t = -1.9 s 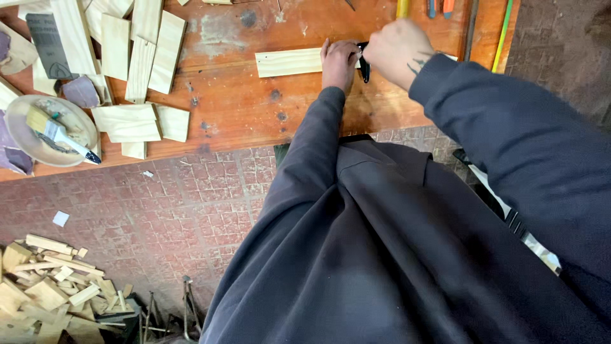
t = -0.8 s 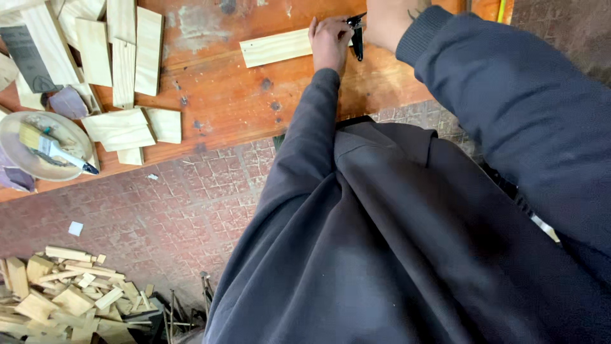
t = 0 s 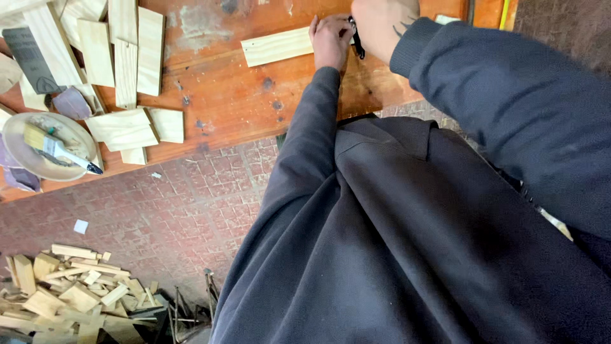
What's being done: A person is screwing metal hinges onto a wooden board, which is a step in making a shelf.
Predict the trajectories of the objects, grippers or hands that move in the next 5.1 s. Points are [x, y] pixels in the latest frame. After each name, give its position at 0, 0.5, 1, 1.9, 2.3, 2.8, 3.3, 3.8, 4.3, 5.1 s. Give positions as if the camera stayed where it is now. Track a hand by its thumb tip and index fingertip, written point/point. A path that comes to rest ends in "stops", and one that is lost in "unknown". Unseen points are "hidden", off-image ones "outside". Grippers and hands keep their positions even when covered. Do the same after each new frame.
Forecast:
black metal angle bracket: hidden hidden hidden outside outside [297, 79] [246, 49] [241, 50] stops
left hand: [354, 26]/[354, 30] [355, 30]/[356, 31] [357, 33]/[359, 33] [306, 131]/[303, 125] [317, 162]/[314, 158] [290, 99]/[275, 88] [258, 68]/[256, 68] [253, 68]/[242, 71] [252, 82]/[249, 58] [258, 74]/[254, 58]
right hand: [379, 22]/[378, 35] [396, 17]/[397, 35] unknown

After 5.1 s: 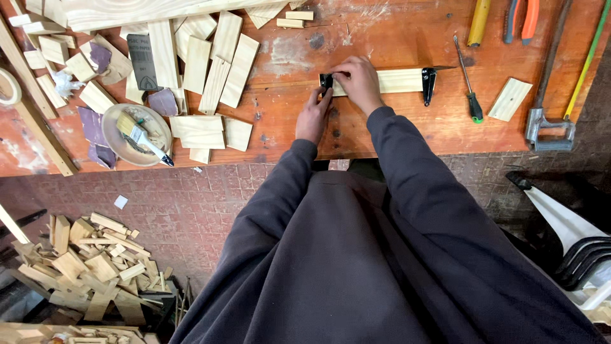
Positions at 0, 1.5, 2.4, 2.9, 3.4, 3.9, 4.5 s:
right hand: [334, 72]/[330, 70] [334, 77]/[332, 73] [334, 76]/[332, 72] [333, 75]/[332, 72] [334, 75]/[332, 74] [367, 10]/[358, 13] outside

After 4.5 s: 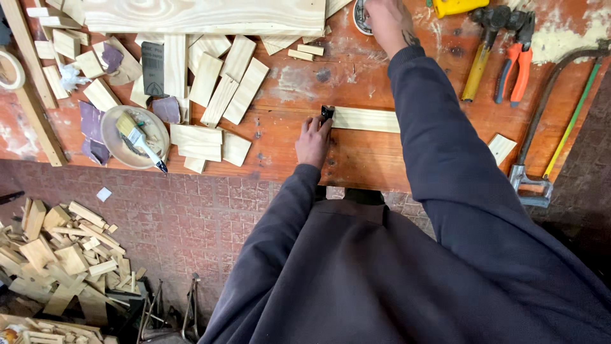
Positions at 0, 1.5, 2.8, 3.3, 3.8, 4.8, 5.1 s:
screwdriver with black and green handle: [456, 134] [456, 134] [456, 134] [456, 134] [456, 134] [459, 135] [473, 194]
black metal angle bracket: [327, 114] [325, 112] [324, 114] [333, 102] [329, 107] stops
left hand: [327, 134]/[331, 122] [327, 128]/[328, 123] [328, 134]/[327, 128] [328, 115]/[327, 112] stops
right hand: [375, 15]/[379, 21] [331, 115]/[331, 109] [333, 112]/[333, 109] [328, 114]/[337, 110] [329, 114]/[335, 112] [451, 158]/[473, 157] [471, 194]/[479, 202]

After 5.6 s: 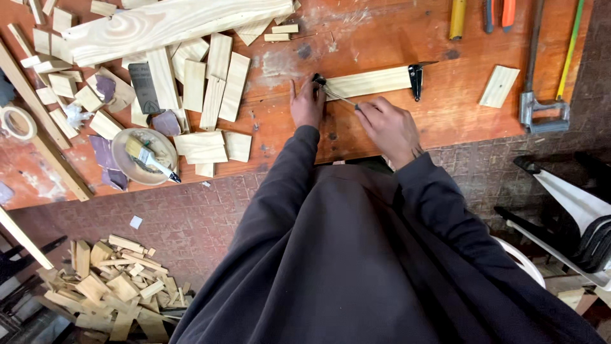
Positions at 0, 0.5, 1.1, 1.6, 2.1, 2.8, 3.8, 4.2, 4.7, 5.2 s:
screwdriver with black and green handle: [353, 104] [350, 102] [353, 99] [343, 92] [331, 87] [339, 80] [356, 84] [342, 90] [331, 91] [326, 81]
right hand: [356, 108]/[363, 107] [353, 109]/[358, 103] [356, 107]/[359, 101] [351, 100]/[346, 86] [339, 92]/[344, 91] [334, 74]/[357, 84] [350, 85]/[357, 73] [348, 99]/[357, 99] [346, 99]/[344, 95] [350, 85]/[338, 84]

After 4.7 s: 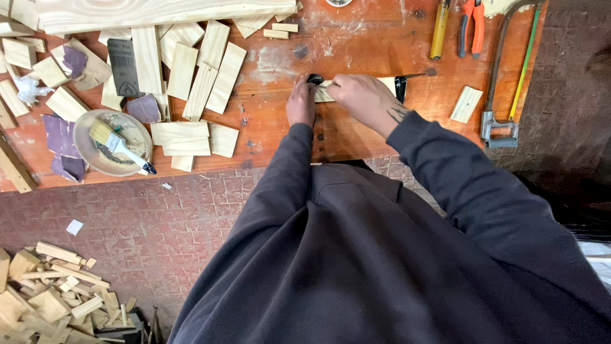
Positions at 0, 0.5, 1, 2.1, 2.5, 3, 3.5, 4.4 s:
screwdriver with black and green handle: [327, 87] [321, 78] hidden [325, 96] [334, 97] [320, 92] [325, 88] [376, 124]
right hand: [339, 97]/[338, 93] [343, 84]/[332, 82] [334, 79]/[340, 84] [345, 107]/[343, 114] [339, 104]/[349, 112] [343, 101]/[342, 114] [339, 99]/[343, 102] [385, 126]/[388, 138]

